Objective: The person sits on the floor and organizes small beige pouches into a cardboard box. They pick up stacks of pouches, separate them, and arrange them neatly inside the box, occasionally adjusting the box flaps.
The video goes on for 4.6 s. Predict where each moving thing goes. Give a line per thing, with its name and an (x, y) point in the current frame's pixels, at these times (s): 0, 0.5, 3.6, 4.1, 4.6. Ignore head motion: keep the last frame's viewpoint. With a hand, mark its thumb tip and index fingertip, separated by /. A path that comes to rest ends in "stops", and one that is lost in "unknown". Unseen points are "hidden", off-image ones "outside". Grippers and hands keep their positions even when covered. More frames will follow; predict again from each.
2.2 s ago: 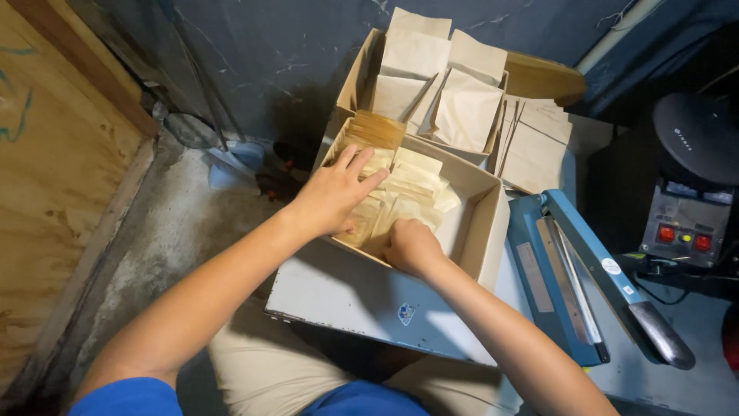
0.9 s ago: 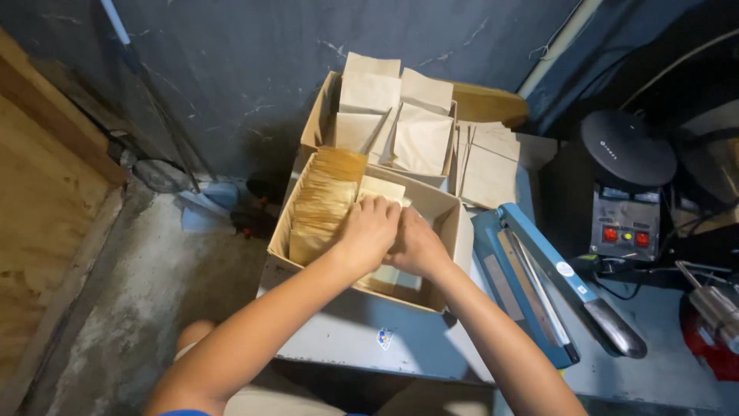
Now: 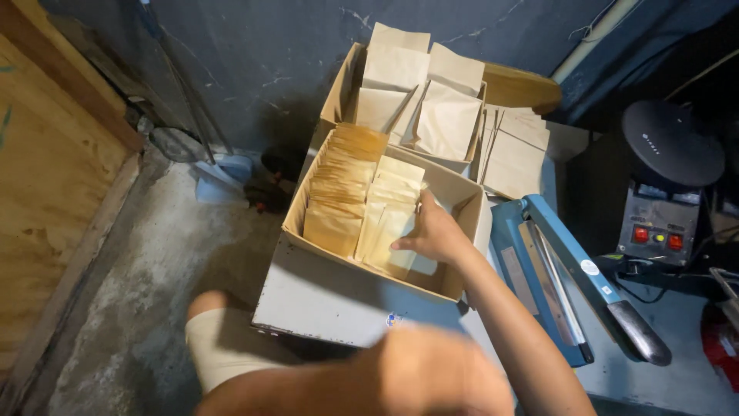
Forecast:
stack of pale beige pouches: (390, 216) (392, 206) (383, 235) (384, 235) (377, 228)
left hand: (490, 399)/(491, 395) (403, 250)/(400, 244) unknown
right hand: (389, 248)/(415, 197) (394, 228)/(410, 184) (392, 260)/(388, 210) (393, 259)/(389, 207) (385, 258)/(386, 205)

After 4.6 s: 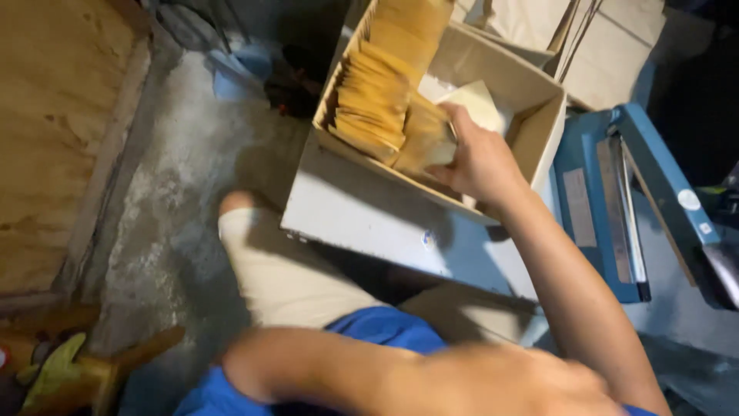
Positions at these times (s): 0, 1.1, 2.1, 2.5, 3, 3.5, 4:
cardboard box of small pouches: (439, 110) (446, 119) (442, 118) (442, 116) (438, 117) (440, 122) (442, 124)
stack of pale beige pouches: (425, 136) (448, 108) (487, 67) stops
stack of tan pouches: (372, 106) (372, 106) (373, 108) (361, 117) (355, 119) (403, 144) (431, 116)
left hand: outside (349, 139)/(338, 100) (356, 145)/(342, 111) (351, 145)/(343, 105) (347, 150)/(345, 117) (349, 150)/(341, 106) (369, 142)/(351, 93)
right hand: (429, 173)/(439, 107) (450, 141)/(467, 100) (372, 142)/(395, 62) (363, 160)/(372, 102) (367, 151)/(349, 99) (405, 174)/(394, 130) (428, 145)/(435, 78)

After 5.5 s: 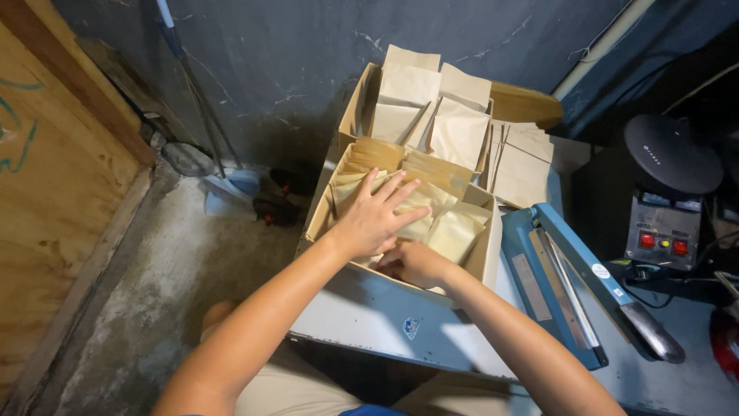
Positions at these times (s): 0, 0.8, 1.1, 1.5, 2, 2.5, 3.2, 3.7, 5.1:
left hand: (390, 240)/(424, 213) (391, 239)/(426, 207) (391, 237)/(425, 205) (390, 237)/(423, 203) (392, 237)/(424, 196) (389, 239)/(423, 193) stops
right hand: (387, 270)/(372, 267) (380, 274)/(374, 273) (385, 268)/(391, 268) (385, 271)/(386, 269) (389, 270)/(397, 266) (384, 263)/(392, 266) (389, 261)/(391, 265) (384, 256)/(386, 253) (369, 266)/(390, 235)

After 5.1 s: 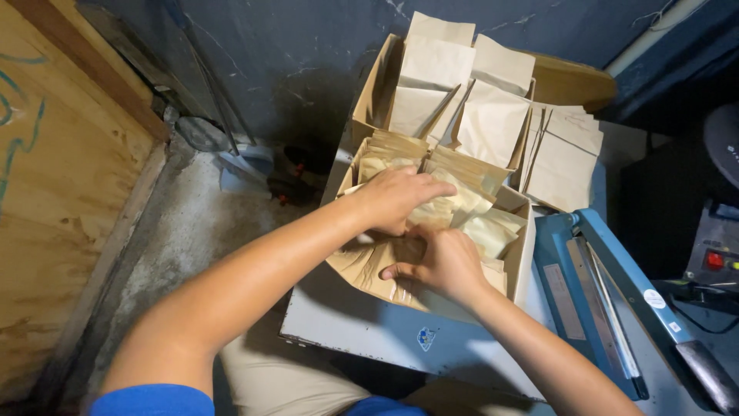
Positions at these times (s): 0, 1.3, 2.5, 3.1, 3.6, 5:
cardboard box of small pouches: (430, 229) (424, 238) (424, 249) (413, 245) (420, 248) (426, 271)
stack of pale beige pouches: (464, 178) (464, 178) (464, 178) (451, 174) (461, 182) (430, 230)
stack of tan pouches: (433, 210) (418, 234) (419, 235) (419, 235) (419, 235) (415, 275)
stack of tan pouches: (388, 159) (384, 163) (378, 187) (380, 177) (393, 181) (381, 246)
left hand: (411, 234)/(453, 189) (397, 244)/(451, 196) (359, 224)/(345, 191) (354, 199)/(363, 168) (378, 247)/(405, 142) (391, 304)/(388, 216)
right hand: (385, 277)/(409, 239) (417, 317)/(429, 296) (414, 309)/(433, 279) (425, 247)/(462, 171) (457, 230)/(510, 162) (427, 284)/(425, 212)

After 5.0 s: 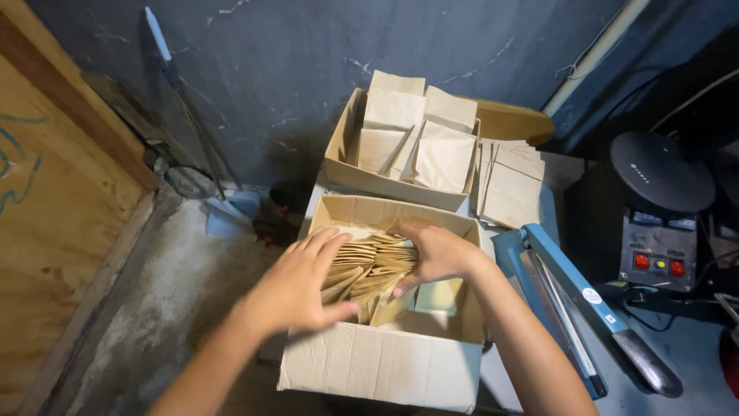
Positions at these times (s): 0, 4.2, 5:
stack of pale beige pouches: (395, 252) (398, 275) (398, 275)
stack of tan pouches: (379, 289) (387, 311) (387, 311)
stack of tan pouches: (346, 263) (331, 266) (324, 256)
left hand: (357, 316)/(351, 238) (451, 397)/(471, 364) (339, 310)/(334, 271)
right hand: (390, 296)/(387, 235) (482, 409)/(444, 381) (386, 239)/(391, 242)

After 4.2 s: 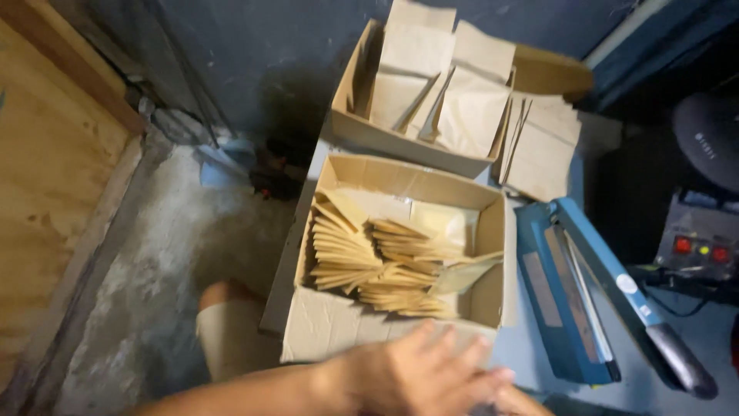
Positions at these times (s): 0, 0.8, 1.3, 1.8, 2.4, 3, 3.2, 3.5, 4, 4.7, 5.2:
stack of tan pouches: (343, 245) (335, 232) (334, 236) (332, 240) (334, 241) (333, 240) (334, 241) (334, 239) (334, 239) (346, 256) (337, 255)
left hand: (477, 404)/(503, 370) (350, 294)/(344, 246) (351, 293)/(342, 241) (349, 287)/(339, 240) (349, 284)/(338, 238) (350, 280)/(338, 239) (350, 281)/(339, 239) (349, 280)/(337, 240) (350, 279)/(335, 241) (381, 221)/(390, 209) (401, 198)/(391, 206)
right hand: (500, 403)/(456, 363) (397, 204)/(403, 207) (391, 204)/(396, 206) (389, 202)/(402, 208) (393, 191)/(397, 198) (396, 186)/(397, 197) (396, 187)/(397, 197) (401, 188)/(401, 198) (394, 193)/(404, 196) (433, 222)/(442, 209) (413, 227)/(436, 205)

